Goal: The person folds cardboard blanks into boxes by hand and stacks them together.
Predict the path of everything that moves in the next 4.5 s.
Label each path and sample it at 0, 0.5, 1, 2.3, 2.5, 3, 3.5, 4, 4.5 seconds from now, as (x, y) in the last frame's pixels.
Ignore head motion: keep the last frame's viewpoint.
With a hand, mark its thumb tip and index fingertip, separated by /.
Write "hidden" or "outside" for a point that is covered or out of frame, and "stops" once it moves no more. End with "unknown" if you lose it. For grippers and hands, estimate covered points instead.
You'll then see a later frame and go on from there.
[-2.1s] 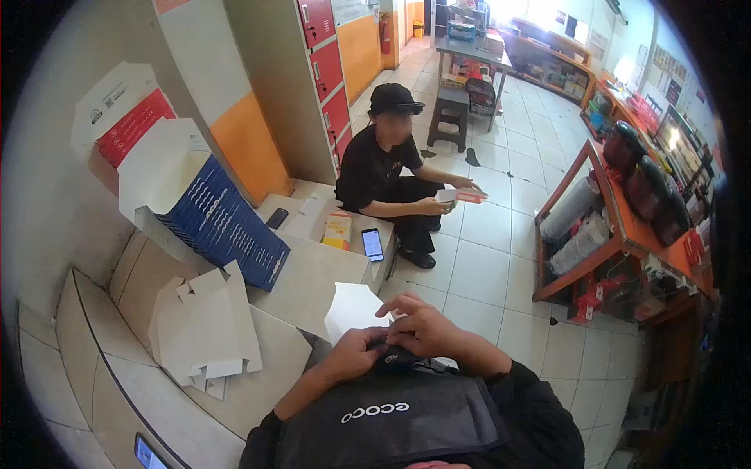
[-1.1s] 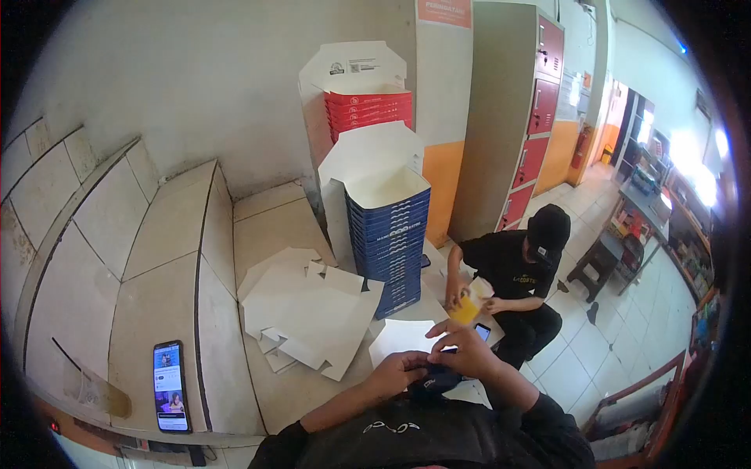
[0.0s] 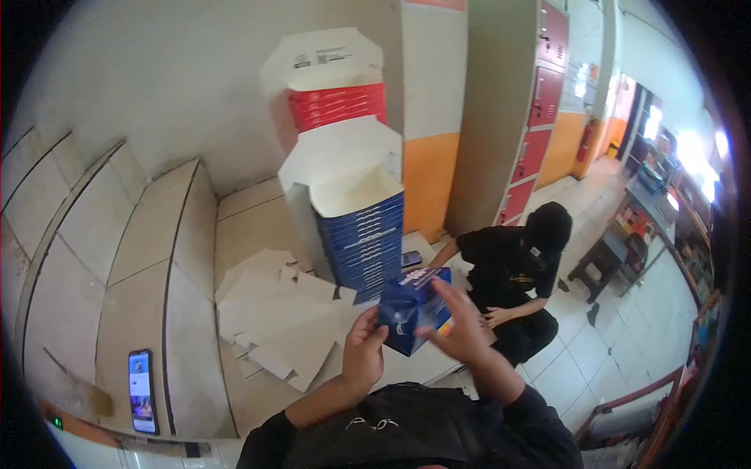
blue cardboard box: (413, 310) (421, 308) (414, 316) (451, 374) (452, 367) (432, 367) (440, 376) (438, 377) (444, 352)
left hand: (386, 326)/(383, 305) (405, 332)/(412, 322) (400, 334)/(407, 328) (432, 374)/(443, 350) (433, 375)/(446, 352) (423, 366)/(434, 343) (427, 377)/(435, 363) (428, 375)/(434, 364) (434, 341)/(443, 317)
right hand: (420, 330)/(440, 282) (418, 341)/(430, 310) (417, 341)/(419, 327) (460, 378)/(465, 342) outside (459, 362)/(458, 332) (451, 363)/(453, 355) (444, 359)/(451, 355) (456, 340)/(451, 334)

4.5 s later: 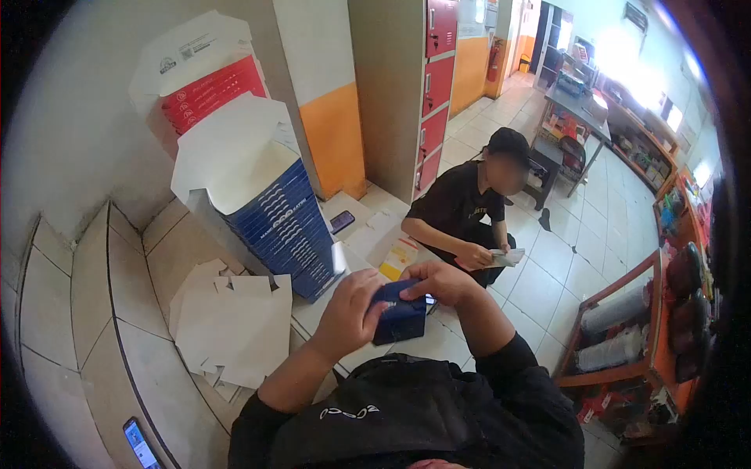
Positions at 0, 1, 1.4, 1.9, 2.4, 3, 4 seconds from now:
blue cardboard box: (397, 313) (402, 317) (426, 309) (456, 272) (481, 199) (284, 195) (279, 191)
stack of nested blue boxes: (283, 232) (283, 232) (290, 234) (343, 249) (342, 272) (325, 275) (320, 278)
left hand: (381, 306)/(380, 279) (372, 296)/(366, 274) (253, 215)/(247, 211) (363, 277)/(353, 275) (340, 286)/(350, 282) (315, 258)/(320, 250) (291, 252)/(291, 245)
right hand: (405, 296)/(399, 291) (421, 283)/(411, 286) (447, 279)/(444, 282) (479, 259)/(473, 261) (561, 224)/(535, 219) (306, 222)/(323, 212) (318, 233)/(312, 226)

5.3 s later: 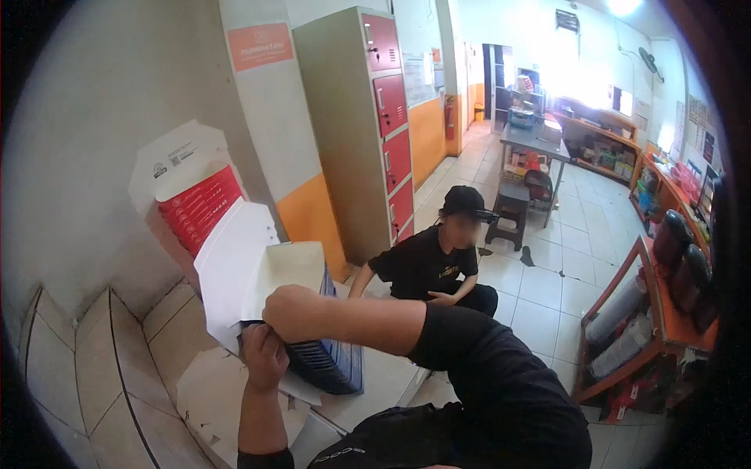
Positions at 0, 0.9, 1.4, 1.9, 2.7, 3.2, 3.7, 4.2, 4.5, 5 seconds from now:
blue cardboard box: (285, 281) (285, 296) (287, 294) (287, 295) (263, 273) (243, 271) stops
stack of nested blue boxes: (326, 352) (319, 345) (330, 334) (337, 330) (295, 308) (275, 312) stops
blue and white cardboard box blank: (217, 399) (217, 399) (217, 399) (217, 399) (217, 399) (217, 399) (239, 412) (237, 410) (243, 417) (246, 406)
left hand: (278, 337)/(281, 329) (285, 338)/(282, 336) (318, 331)/(312, 328) (315, 326)/(311, 325) (264, 304)/(253, 317) (229, 297)/(213, 295) (298, 450)/(270, 425) (279, 441)/(263, 428) (308, 423)/(288, 411) (280, 417)/(277, 412)
right hand: (284, 329)/(286, 322) (297, 252)/(297, 252) (308, 251)/(308, 251) (310, 252)/(310, 248) (334, 342)/(321, 351) (325, 348)/(319, 362) (382, 372)/(375, 383) (360, 357)/(350, 368) (356, 377)/(345, 388) (352, 383)/(343, 393)

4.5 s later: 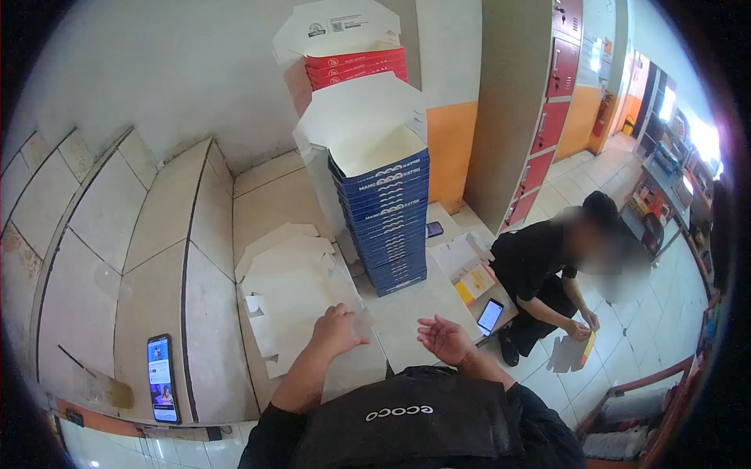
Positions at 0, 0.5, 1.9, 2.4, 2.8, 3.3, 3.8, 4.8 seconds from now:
blue and white cardboard box blank: (303, 305) (311, 295) (305, 305) (274, 276) (282, 296) (353, 285) (332, 297) (356, 284)
clear plastic drink cup with straw: (106, 390) (106, 390) (106, 390) (106, 390) (106, 390) (106, 390) (96, 387) (417, 343)
left hand: (367, 341)/(354, 320) (342, 322)/(341, 314) (287, 303)/(283, 295) (243, 288)/(238, 287) (352, 328)/(337, 310) (313, 346)/(302, 330) (114, 390)/(101, 398) (418, 361)/(412, 314)
right hand: (439, 317)/(423, 322) (431, 321)/(416, 326) (501, 286)/(505, 268) (487, 292)/(495, 275) (404, 344)/(405, 297) (414, 333)/(406, 327) (409, 339)/(400, 332) (415, 334)/(405, 331)

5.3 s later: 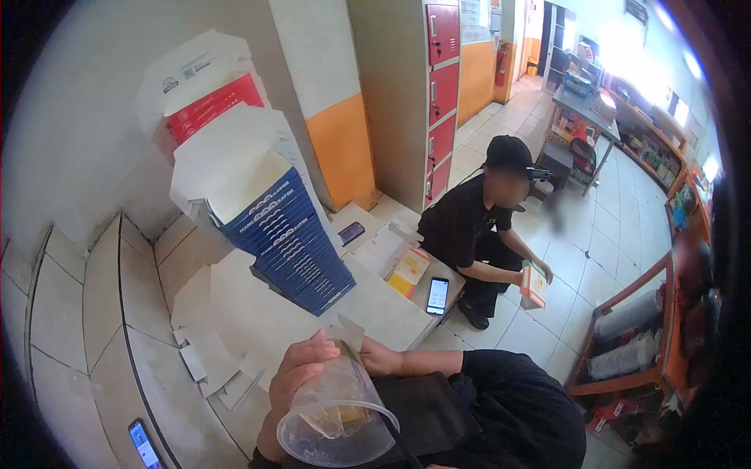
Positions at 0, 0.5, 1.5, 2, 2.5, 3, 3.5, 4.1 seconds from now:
blue and white cardboard box blank: (270, 317) (267, 324) (257, 324) (255, 325) (264, 346) (235, 351) (232, 348) (226, 350)
clear plastic drink cup with straw: (336, 413) (311, 411) (293, 408) (241, 431) outside hidden hidden hidden
left hand: (327, 383)/(319, 366) (325, 387)/(306, 358) (302, 390)/(291, 362) (241, 412)/(244, 385) unknown
right hand: (342, 357)/(327, 350) (339, 359)/(322, 345) (339, 361)/(321, 342) (335, 354)/(329, 352) (334, 354)/(331, 351) (311, 354)/(284, 339) (322, 346)/(295, 343) (309, 353)/(286, 333)

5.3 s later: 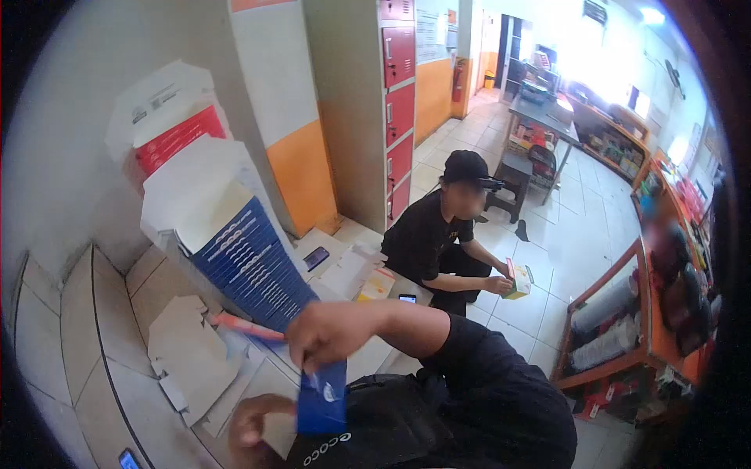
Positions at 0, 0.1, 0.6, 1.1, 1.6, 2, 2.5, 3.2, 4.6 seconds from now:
blue and white cardboard box blank: (307, 381) (281, 368) (163, 377) (186, 391) (217, 391) (212, 381) (313, 389) (312, 389) (366, 358)
left hand: (291, 416)/(287, 396) (263, 415)/(254, 396) (225, 413)/(213, 405) (235, 405)/(230, 398) (224, 389)/(225, 386) (254, 378)/(250, 380) (325, 417)/(316, 408) (287, 401)/(289, 383) (331, 371)/(337, 364)
right hand: (311, 372)/(307, 367) (300, 310)/(297, 311) outside/(226, 410) (265, 407)/(230, 350) (265, 365)/(263, 358) (265, 386)/(256, 377) (277, 395)/(269, 388) (337, 396)/(333, 377) (353, 337)/(332, 300)

